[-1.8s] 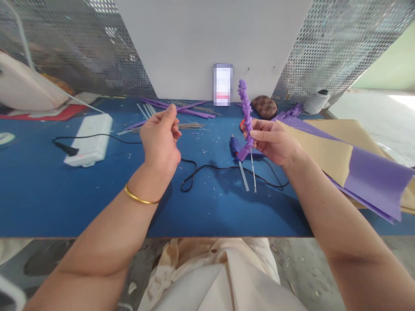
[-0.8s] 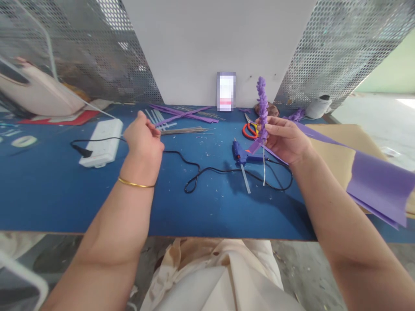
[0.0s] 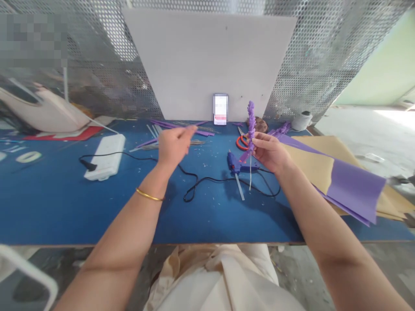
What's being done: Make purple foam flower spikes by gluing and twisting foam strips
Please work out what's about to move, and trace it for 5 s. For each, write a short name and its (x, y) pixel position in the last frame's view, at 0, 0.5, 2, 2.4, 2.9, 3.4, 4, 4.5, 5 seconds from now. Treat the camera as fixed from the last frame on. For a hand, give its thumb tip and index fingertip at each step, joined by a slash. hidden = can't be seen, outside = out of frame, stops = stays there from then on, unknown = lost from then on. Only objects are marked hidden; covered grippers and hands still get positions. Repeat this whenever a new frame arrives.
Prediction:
purple foam flower spike: (252, 132) (240, 138) (233, 148) (230, 147) (222, 153) (220, 152) (230, 148) stops
left hand: (191, 125)/(186, 145) (209, 153)/(209, 144) (231, 171)/(232, 176) (234, 174)/(233, 177) (232, 174)/(230, 178) (232, 173)/(232, 176) (231, 172)/(234, 176) (231, 174)/(232, 180) (231, 175)/(232, 181)
right hand: (251, 141)/(250, 138) (240, 149)/(237, 144) (230, 163)/(233, 162) (226, 166)/(237, 165) (224, 169)/(229, 166) (229, 172)/(225, 164) (231, 168)/(231, 164) (231, 171)/(232, 165) (228, 172)/(232, 167)

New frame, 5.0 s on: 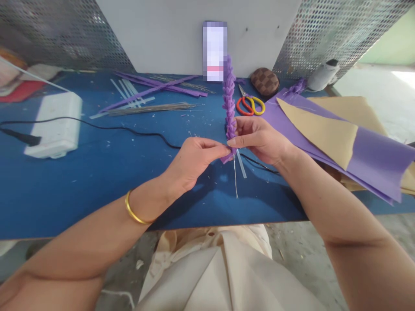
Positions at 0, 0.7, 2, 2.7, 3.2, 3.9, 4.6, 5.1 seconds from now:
purple foam flower spike: (230, 110) (222, 115) (244, 104) (229, 112) (221, 113) (225, 104) (232, 103) (225, 105)
left hand: (232, 150)/(233, 157) (236, 147)/(232, 153) (234, 151)/(235, 155) (234, 152)/(234, 154) (233, 149)/(231, 153) (231, 145)/(231, 148) (232, 147)/(231, 156) (231, 151)/(231, 157)
right hand: (228, 146)/(233, 138) (229, 141)/(227, 134) (237, 149)/(234, 140) (224, 148)/(237, 143) (222, 139)/(231, 141) (231, 139)/(227, 133) (233, 142)/(228, 135) (225, 148)/(238, 141)

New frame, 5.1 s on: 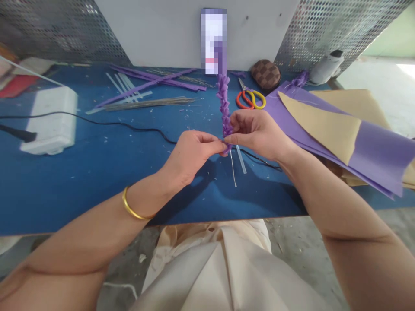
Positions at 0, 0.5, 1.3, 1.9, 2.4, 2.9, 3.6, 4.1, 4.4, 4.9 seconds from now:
purple foam flower spike: (224, 97) (224, 94) (230, 84) (231, 82) (223, 89) (216, 90) (233, 79) (228, 81) (224, 87) (214, 91)
left hand: (230, 146)/(230, 152) (229, 147)/(229, 152) (231, 137)/(231, 145) (229, 140)/(231, 147) (232, 143)/(230, 147) (229, 137)/(228, 145) stops
right hand: (224, 143)/(238, 135) (222, 142)/(234, 135) (230, 134)/(230, 127) (230, 137)/(234, 130) (221, 138)/(230, 134) (224, 135)/(223, 126) (224, 134)/(234, 128) (222, 134)/(233, 127) (219, 134)/(231, 130) (224, 130)/(225, 126)

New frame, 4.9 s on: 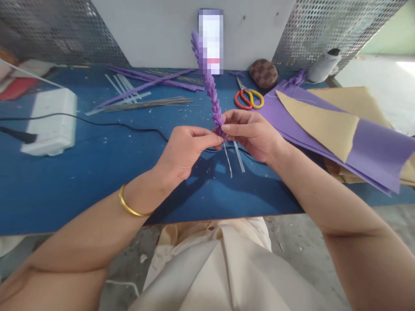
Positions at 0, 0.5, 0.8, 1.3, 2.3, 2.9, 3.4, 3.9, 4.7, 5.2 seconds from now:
purple foam flower spike: (211, 90) (222, 89) (223, 91) (227, 81) (187, 48) (195, 51) (204, 54) (192, 51) (206, 46) (204, 47)
left hand: (225, 138)/(225, 144) (228, 137)/(227, 144) (231, 139)/(229, 144) (227, 137)/(227, 142) (209, 110)/(209, 118) (210, 111)/(209, 118) (214, 115)/(212, 122) (211, 114)/(209, 122) (210, 117)/(208, 126) (208, 117)/(204, 130)
right hand: (221, 129)/(223, 125) (223, 129)/(220, 123) (222, 131)/(224, 126) (223, 128)/(226, 123) (207, 142)/(208, 149) (206, 141)/(204, 147) (205, 138)/(205, 144) (209, 137)/(209, 144) (205, 142)/(209, 147) (209, 142)/(209, 145)

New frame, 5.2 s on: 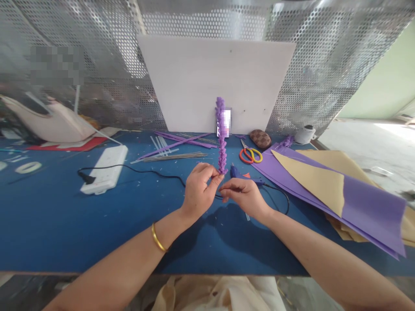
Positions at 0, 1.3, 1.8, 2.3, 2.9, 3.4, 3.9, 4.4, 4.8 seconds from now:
purple foam flower spike: (222, 138) (213, 140) (210, 137) (204, 138) (211, 139) (213, 139) (212, 143) (216, 141) (230, 138)
left hand: (222, 174)/(219, 183) (224, 169)/(223, 172) (211, 162)/(222, 173) (218, 169)/(220, 175) (223, 170)/(224, 170) (224, 171)/(223, 174) (223, 171)/(224, 174) (225, 172)/(224, 176) (227, 174)/(226, 172)
right hand: (221, 192)/(221, 194) (225, 185)/(222, 190) (221, 189)/(221, 191) (218, 194)/(219, 194) (222, 188)/(222, 190) (220, 193)/(220, 195) (222, 195)/(221, 197) (221, 195)/(221, 198) (228, 182)/(229, 184)

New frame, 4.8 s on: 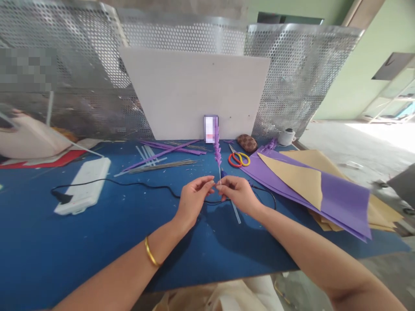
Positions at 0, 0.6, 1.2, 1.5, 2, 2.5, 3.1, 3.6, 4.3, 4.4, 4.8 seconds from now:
purple foam flower spike: (217, 145) (268, 139) (265, 145) stops
thin wire stem: hidden hidden hidden hidden hidden hidden (195, 141) (196, 131) (215, 124) (217, 118) (260, 137)
left hand: (215, 180)/(215, 178) (218, 189)/(222, 187) (218, 185)/(215, 198) (212, 175)/(210, 183) (190, 153)/(188, 150) (204, 146)/(203, 141) (201, 140)/(202, 142) (192, 119)/(194, 120) (194, 88)/(196, 92) (199, 88)/(202, 91) (237, 121)/(240, 123)
right hand: (217, 188)/(218, 190) (255, 152)/(256, 152) (232, 174)/(232, 173) (226, 187)/(227, 186) (225, 189)/(226, 189) (225, 188)/(225, 191) (225, 189)/(226, 193) (226, 188)/(227, 191) (236, 174)/(235, 169) (235, 175)/(233, 172) (229, 191)/(226, 169)

